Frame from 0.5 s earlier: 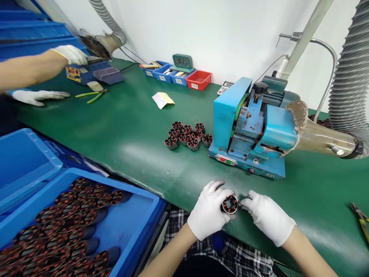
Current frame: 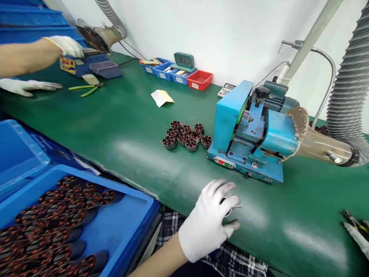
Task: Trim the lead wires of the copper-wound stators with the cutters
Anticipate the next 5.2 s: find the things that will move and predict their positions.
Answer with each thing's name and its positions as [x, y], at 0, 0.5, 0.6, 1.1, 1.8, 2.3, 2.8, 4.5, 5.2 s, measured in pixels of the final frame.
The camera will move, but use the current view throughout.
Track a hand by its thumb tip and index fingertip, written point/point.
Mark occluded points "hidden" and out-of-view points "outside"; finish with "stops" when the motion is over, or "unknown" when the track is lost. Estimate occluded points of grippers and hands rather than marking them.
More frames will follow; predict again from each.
yellow-handled cutters: [356, 224] [278, 232] [263, 233] [251, 234] [253, 235] [258, 208] outside hidden [350, 228]
copper-wound stator: [226, 208] [235, 214] [236, 216] [236, 218] [236, 218] [210, 194] [259, 216] hidden hidden
copper-wound stator: [169, 142] [169, 142] [169, 142] [169, 142] [169, 142] [169, 142] [169, 142] [215, 192] [233, 210]
left hand: [234, 218]/[236, 202] [236, 219]/[241, 219] [236, 219]/[241, 220] [235, 220]/[239, 220] [236, 220]/[239, 221] [217, 194]/[217, 187] [258, 227]/[266, 226] [215, 206]/[216, 181] [242, 225]/[238, 186]

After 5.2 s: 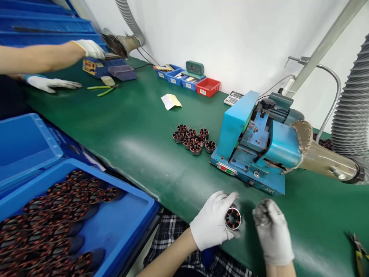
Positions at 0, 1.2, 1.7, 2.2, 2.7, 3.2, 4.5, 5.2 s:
left hand: [240, 236]/[239, 194] [238, 230]/[235, 211] [234, 235]/[239, 209] [235, 237]/[237, 215] [236, 236]/[235, 216] [237, 234]/[235, 224] [238, 227]/[236, 209] [221, 234]/[224, 220]
right hand: [261, 202]/[258, 205] [243, 220]/[241, 227] [237, 230]/[230, 225] [256, 218]/[255, 220] [236, 227]/[233, 228] [240, 223]/[240, 228] [241, 226]/[241, 222] [249, 225]/[247, 220]

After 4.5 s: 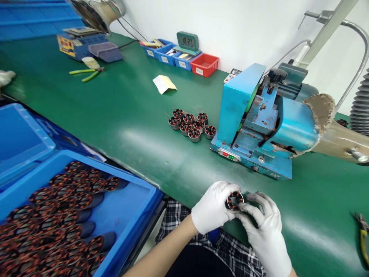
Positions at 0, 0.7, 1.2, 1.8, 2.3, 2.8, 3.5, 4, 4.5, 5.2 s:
copper-wound stator: [235, 201] [235, 203] [233, 202] [233, 204] [237, 207] [238, 206] [238, 206] [231, 202] [240, 204] [244, 219]
left hand: [242, 212]/[240, 195] [225, 220]/[228, 207] [241, 213]/[239, 197] [244, 219]/[248, 189] [238, 210]/[241, 207] [238, 209]/[241, 207] [236, 209]/[242, 207] [235, 220]/[240, 193] [250, 222]/[252, 210] [251, 240]/[261, 214]
right hand: [246, 212]/[246, 207] [254, 210]/[251, 205] [261, 206]/[250, 202] [240, 211]/[232, 195] [243, 204]/[246, 217] [247, 205]/[245, 207] [249, 211]/[242, 208] [246, 204]/[240, 202] [260, 209]/[254, 217] [260, 218]/[259, 226]

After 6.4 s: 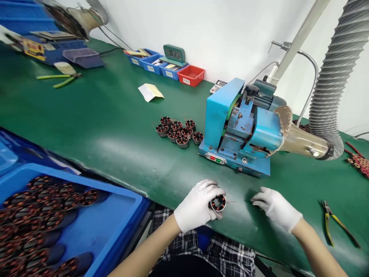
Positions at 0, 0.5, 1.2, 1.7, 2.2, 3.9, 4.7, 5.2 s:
yellow-handled cutters: [330, 216] [327, 219] [260, 237] [251, 237] [302, 208] hidden [331, 213] [331, 213]
copper-wound stator: [217, 202] [227, 198] [239, 217] [238, 219] [222, 201] hidden hidden hidden
copper-wound stator: [182, 141] [182, 141] [182, 141] [182, 141] [182, 141] [182, 139] [226, 195] [227, 198]
left hand: [221, 216]/[225, 196] [228, 206]/[233, 204] [239, 221]/[241, 222] [238, 221]/[240, 223] [224, 207]/[226, 204] [191, 165]/[184, 141] [224, 207]/[223, 175] [232, 212]/[230, 180]
right hand: [258, 200]/[252, 205] [318, 209]/[333, 212] [254, 242]/[251, 231] [243, 236]/[244, 232] [309, 201]/[306, 192] unknown

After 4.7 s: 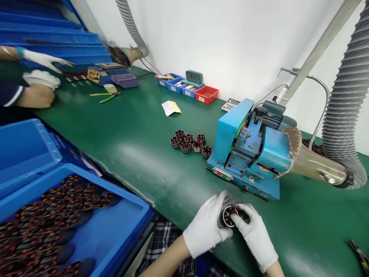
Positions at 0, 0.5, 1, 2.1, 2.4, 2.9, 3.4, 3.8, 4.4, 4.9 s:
copper-wound stator: [229, 216] [230, 219] [230, 221] [228, 224] [229, 226] [229, 225] [229, 227] [231, 226] [226, 225] [229, 225]
left hand: [227, 230]/[228, 193] [235, 237]/[235, 200] [239, 245]/[236, 206] [231, 245]/[238, 207] [232, 247]/[238, 211] [237, 242]/[236, 217] [232, 245]/[232, 234] [226, 257]/[235, 225] [237, 248]/[238, 211] [229, 233]/[241, 214]
right hand: [232, 212]/[231, 208] [251, 209]/[253, 203] [256, 211]/[257, 210] [234, 236]/[228, 232] [241, 223]/[242, 230] [239, 236]/[234, 236] [240, 232]/[239, 237] [250, 236]/[243, 222] [259, 243]/[252, 235] [238, 233]/[231, 228]

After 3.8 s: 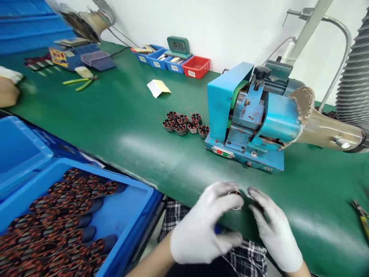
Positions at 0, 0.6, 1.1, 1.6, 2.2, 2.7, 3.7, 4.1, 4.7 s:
copper-wound stator: [235, 200] [230, 200] [234, 199] [235, 199] [236, 200] [237, 200] [233, 201] [237, 203] [233, 215]
left hand: [232, 227]/[239, 199] [243, 218]/[242, 186] [234, 206]/[245, 189] [238, 203]/[239, 203] [236, 204]/[239, 205] [235, 206]/[241, 203] [239, 217]/[243, 200] [240, 224]/[252, 216] [233, 224]/[247, 206]
right hand: [255, 207]/[248, 195] [264, 211]/[256, 205] [243, 204]/[236, 201] [261, 191]/[258, 197] [265, 204]/[267, 202] [246, 207]/[240, 204] [248, 200]/[247, 211] [254, 204]/[247, 210] [250, 205]/[248, 216]

